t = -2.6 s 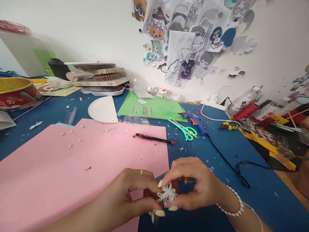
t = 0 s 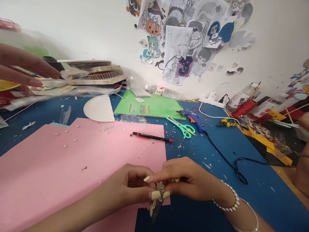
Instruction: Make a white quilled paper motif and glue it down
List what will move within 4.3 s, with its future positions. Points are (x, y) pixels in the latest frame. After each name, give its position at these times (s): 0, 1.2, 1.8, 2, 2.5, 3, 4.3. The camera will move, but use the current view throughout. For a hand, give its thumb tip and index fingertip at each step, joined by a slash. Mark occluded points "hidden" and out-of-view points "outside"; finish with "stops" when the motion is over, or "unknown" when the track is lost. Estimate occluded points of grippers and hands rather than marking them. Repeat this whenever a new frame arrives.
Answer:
white quilled paper motif: (157, 193) (153, 185) (153, 198) (152, 202) (153, 196) (150, 176) (149, 168)
yellow tweezers: (176, 180) (172, 180) (179, 173) (178, 177) (179, 172) hidden hidden
left hand: (161, 195)/(163, 197) (160, 179)/(156, 186) (161, 192)/(152, 199) (161, 195)/(153, 203) (161, 189)/(155, 199) (156, 169)/(152, 179) (153, 162)/(153, 172)
right hand: (163, 193)/(148, 184) (156, 200)/(148, 171) (152, 217)/(165, 192) (151, 225)/(164, 195) (155, 228)/(165, 191) (165, 176)/(164, 179) (162, 170)/(164, 177)

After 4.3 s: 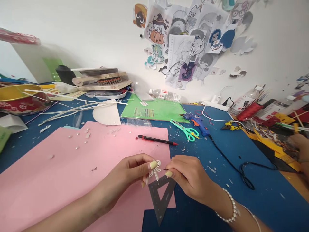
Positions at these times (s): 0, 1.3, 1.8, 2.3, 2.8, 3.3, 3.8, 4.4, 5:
right hand: (168, 172)/(169, 179) (173, 165)/(175, 175) (174, 171)/(174, 174) (171, 166)/(175, 173) (169, 164)/(176, 172) (167, 163)/(174, 169) (168, 164)/(172, 170) (173, 161)/(168, 166) (172, 165)/(171, 170)

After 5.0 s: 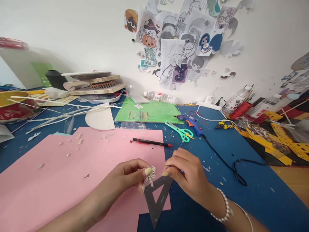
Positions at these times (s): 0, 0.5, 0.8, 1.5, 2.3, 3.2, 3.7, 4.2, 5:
white quilled paper motif: (150, 175) (150, 174) (151, 173) (150, 167) stops
yellow tweezers: hidden hidden hidden (195, 164) (205, 171) (185, 190) (183, 191) (185, 191) (198, 169)
left hand: (156, 167)/(152, 178) (154, 168)/(153, 178) (156, 168)/(152, 176) (147, 162)/(151, 166) (151, 162)/(154, 164) (148, 163)/(155, 164) (151, 163)/(156, 165) (152, 163)/(157, 170) (152, 163)/(152, 170)
right hand: (165, 168)/(165, 173) (164, 161)/(161, 164) (167, 161)/(161, 157) (184, 140)/(168, 138) (174, 168)/(172, 160) (165, 179)/(162, 178) (164, 183)/(160, 179) (165, 182)/(160, 178) (173, 171)/(169, 165)

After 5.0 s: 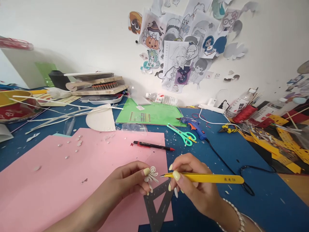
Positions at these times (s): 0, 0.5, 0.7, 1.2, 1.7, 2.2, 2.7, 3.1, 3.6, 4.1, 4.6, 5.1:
white quilled paper motif: (151, 175) (152, 177) (152, 178) (153, 178) (153, 181) (151, 190) (149, 186) (149, 180) (147, 183) (145, 185) (146, 202) (149, 220)
yellow tweezers: (204, 178) (201, 184) (200, 187) (198, 190) (198, 197) (193, 203) (192, 198) (199, 188) (193, 197) (189, 182) (180, 183) (178, 187)
left hand: (154, 168)/(154, 177) (155, 171)/(153, 180) (155, 169)/(153, 181) (154, 170)/(154, 182) (157, 175)/(157, 177) (159, 181)/(157, 185) (157, 174)/(152, 182) (153, 169)/(151, 177) (151, 171)/(149, 179) (147, 174)/(145, 178) (151, 186)/(147, 189) (155, 208)/(149, 207)
right hand: (177, 179)/(172, 172) (172, 183)/(167, 172) (171, 184)/(166, 173) (170, 186)/(164, 177) (168, 189)/(161, 181) (165, 197)/(155, 189) (165, 194)/(157, 178) (170, 179)/(168, 174) (170, 197)/(167, 186) (171, 196)/(168, 185) (172, 203)/(168, 187) (172, 207)/(165, 196)

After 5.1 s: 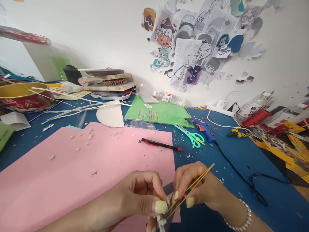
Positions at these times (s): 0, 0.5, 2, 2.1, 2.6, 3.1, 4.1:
white quilled paper motif: (162, 219) (163, 222) (162, 202) stops
yellow tweezers: (191, 189) (187, 188) (192, 180) (192, 180) (188, 180) stops
left hand: (169, 208)/(161, 205) (171, 212)/(162, 210) (166, 186)/(161, 190) (167, 186)/(161, 191) stops
right hand: (185, 209)/(178, 197) (182, 198)/(175, 197) (186, 178)/(181, 177) (186, 179)/(180, 179) (182, 177)/(177, 177) (184, 179)/(177, 178) (182, 177)/(177, 173)

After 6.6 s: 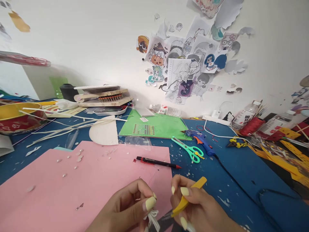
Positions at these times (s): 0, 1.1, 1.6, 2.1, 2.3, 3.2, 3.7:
white quilled paper motif: (152, 217) outside outside (154, 223) (152, 200) (154, 200) (157, 207)
yellow tweezers: (187, 199) (186, 208) (183, 207) (188, 197) (190, 186) (191, 183) (190, 191)
left hand: (158, 197)/(151, 206) (160, 210)/(153, 219) (165, 226)/(155, 231) (160, 203)/(165, 202) (152, 187)/(159, 185) (160, 201)/(156, 196) (163, 207)/(159, 207)
right hand: (182, 188)/(175, 192) (179, 223)/(179, 212) (180, 226)/(176, 216) (182, 206)/(178, 198) (186, 189)/(180, 186) (185, 178)/(180, 176) (183, 186)/(178, 184)

